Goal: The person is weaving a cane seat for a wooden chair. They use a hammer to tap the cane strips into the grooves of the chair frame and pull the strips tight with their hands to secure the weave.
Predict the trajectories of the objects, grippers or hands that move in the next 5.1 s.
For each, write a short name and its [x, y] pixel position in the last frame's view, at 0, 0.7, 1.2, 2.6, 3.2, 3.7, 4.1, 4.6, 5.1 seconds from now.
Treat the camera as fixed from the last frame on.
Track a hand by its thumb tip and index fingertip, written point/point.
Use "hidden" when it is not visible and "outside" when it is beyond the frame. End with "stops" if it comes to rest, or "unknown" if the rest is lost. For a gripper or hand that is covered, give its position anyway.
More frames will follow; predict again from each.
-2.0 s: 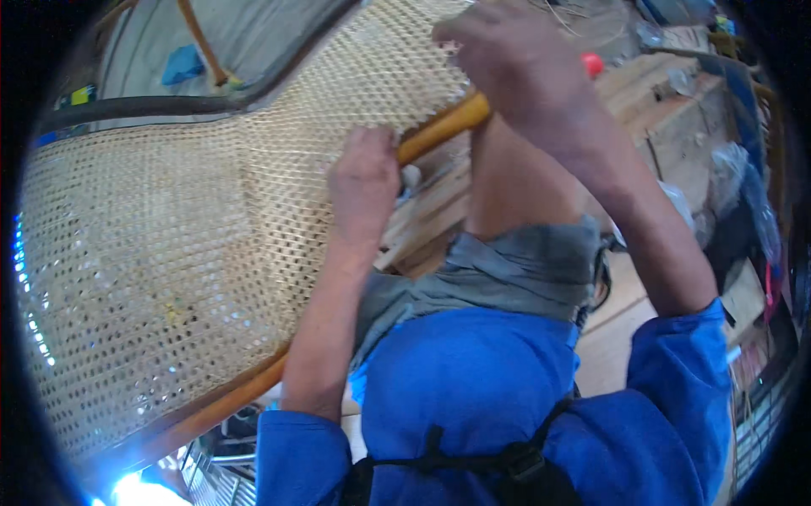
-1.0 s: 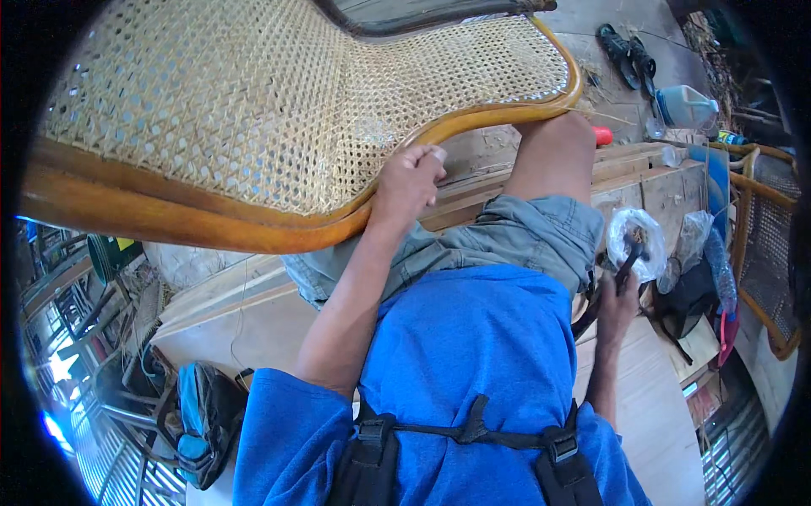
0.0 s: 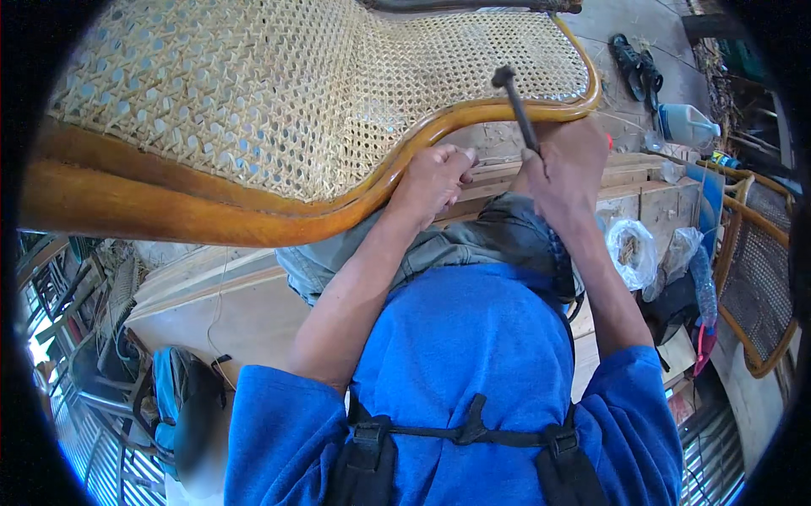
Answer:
dark metal hammer: [537, 167] [537, 172] [547, 166] [625, 242] hidden hidden hidden hidden hidden
left hand: [472, 154]/[474, 168] [473, 158]/[475, 165] [476, 155]/[476, 167] [442, 116]/[476, 140] [446, 118]/[533, 152] [497, 153]/[514, 171] [516, 174]/[517, 173] [513, 172]/[512, 173] [506, 173]/[503, 169]
right hand: [529, 150]/[535, 165] [528, 153]/[538, 170] [536, 151]/[545, 168] [617, 237]/[611, 239] [538, 235]/[533, 223] [526, 180]/[522, 173] [528, 168]/[523, 158] [533, 162]/[525, 159] [532, 162]/[525, 163]

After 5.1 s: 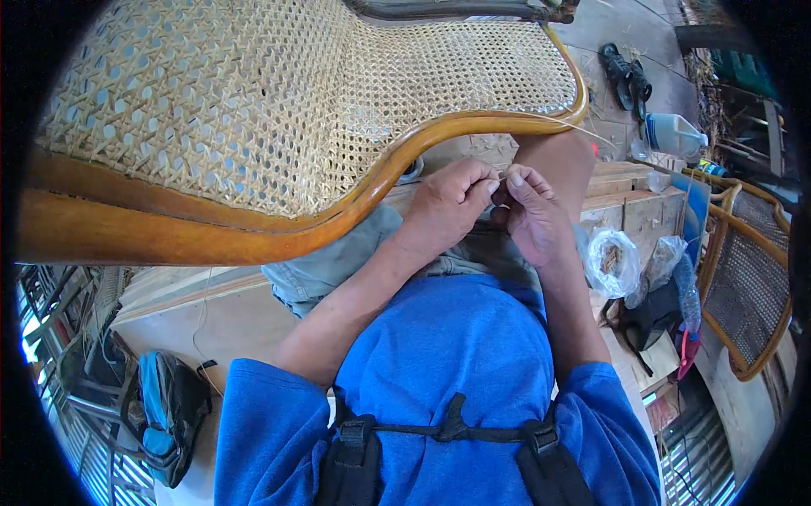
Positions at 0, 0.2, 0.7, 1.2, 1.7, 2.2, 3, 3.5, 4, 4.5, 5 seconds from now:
wooden chair with woven cane seat: [329, 108] [329, 108] [329, 108] [326, 112] [330, 108] [339, 110] [329, 106] [329, 118] [342, 107] [349, 105] [345, 97]
thin cane strip: [568, 125] [568, 125] [571, 128] [571, 126] [532, 116] [548, 117] [574, 73] [559, 79] [569, 83] [578, 101] [587, 101]
left hand: [491, 186]/[488, 181] [488, 183]/[487, 173] [483, 172]/[474, 162] [488, 177]/[480, 170] [510, 115]/[507, 107] [519, 109]/[521, 104] [522, 105]/[525, 100] [529, 32]/[524, 42] [493, 204]/[491, 189] [491, 210]/[488, 194] [489, 209]/[486, 189]
right hand: [517, 176]/[510, 177] [508, 176]/[503, 180] [519, 115]/[527, 109] [519, 114]/[520, 109] [553, 114]/[554, 110] [550, 134]/[553, 125] [520, 111]/[512, 96] [507, 106]/[506, 101] stops

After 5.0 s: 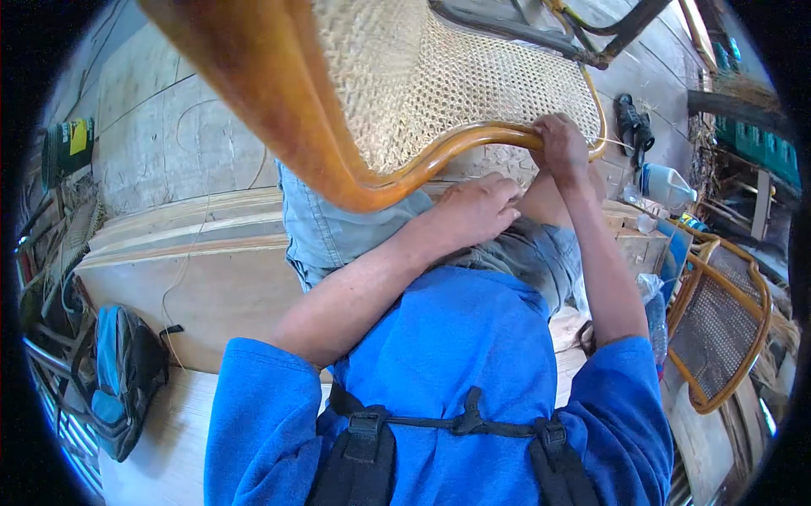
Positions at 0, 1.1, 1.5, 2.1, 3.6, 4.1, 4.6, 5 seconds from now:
dark metal hammer: hidden [544, 314] [574, 314] [572, 204] [591, 200] [571, 190] [561, 201] [566, 202]
wooden chair with woven cane seat: [412, 78] [416, 73] [416, 73] [416, 73] [404, 78] [393, 89] [395, 87] [404, 81]
left hand: [513, 216]/[512, 198] [491, 199]/[488, 190] [486, 203]/[482, 196] [483, 205]/[478, 199] [517, 152]/[533, 123] [497, 147]/[511, 120] [497, 147]/[513, 109] [503, 150]/[524, 112]
right hand: [539, 128]/[536, 126] [545, 306]/[549, 302] [577, 302]/[591, 289] [568, 191]/[562, 203] [583, 197]/[579, 189] [563, 195]/[566, 184] [554, 197]/[560, 194] [562, 196]/[564, 185]

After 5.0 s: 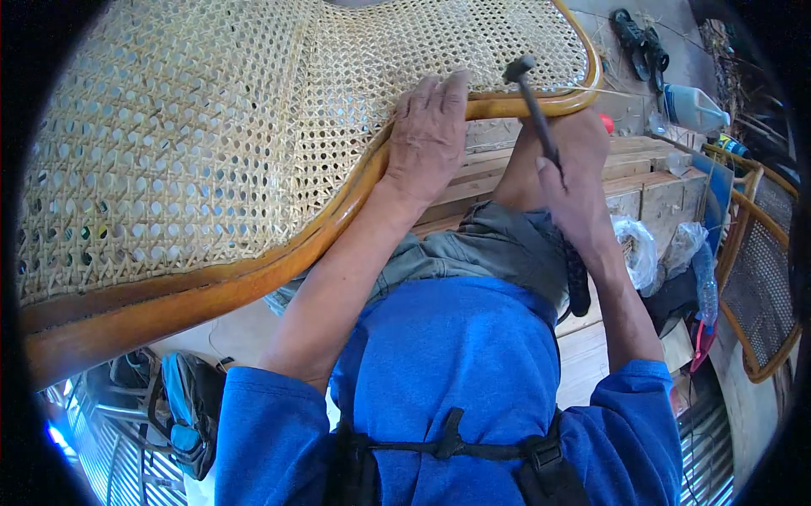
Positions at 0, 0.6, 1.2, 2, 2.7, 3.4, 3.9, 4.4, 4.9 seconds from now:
dark metal hammer: [555, 171] [545, 165] [539, 162] [534, 177] [524, 168] [543, 179] [532, 176] [515, 178] [518, 177]
left hand: [462, 126]/[466, 75] [440, 114]/[428, 68] [437, 114]/[423, 69] [434, 112]/[426, 71] [434, 111]/[426, 71] [475, 128]/[480, 82] [441, 108]/[428, 66] [425, 103]/[417, 65] [367, 202]/[412, 199]
right hand: [547, 165]/[549, 149] [538, 158]/[549, 153] [530, 143]/[544, 138] [526, 157]/[536, 159] [519, 155]/[529, 164] [534, 154]/[537, 168] [516, 154]/[526, 166] [509, 156]/[521, 167] [498, 154]/[510, 164]

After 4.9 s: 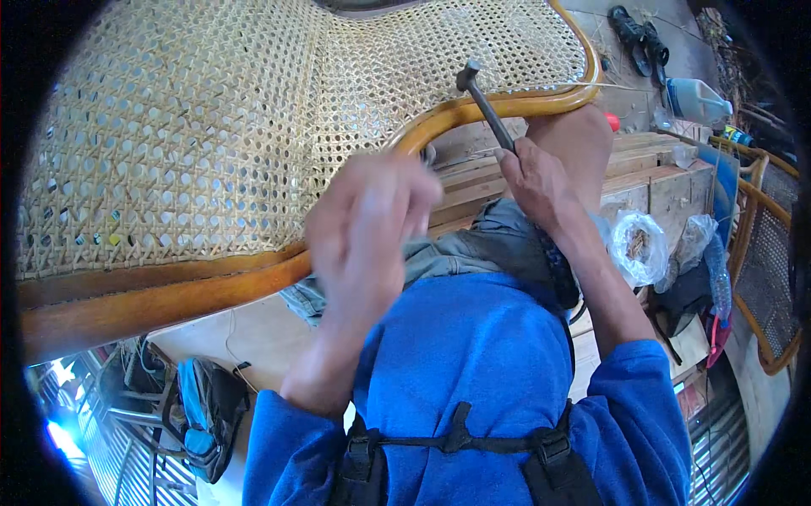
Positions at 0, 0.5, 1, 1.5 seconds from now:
dark metal hammer: [517, 164] [580, 218] [605, 310] [689, 342]
right hand: [505, 153]/[517, 163] [576, 170]/[572, 175] [566, 308]/[571, 303] [647, 247]/[650, 242]

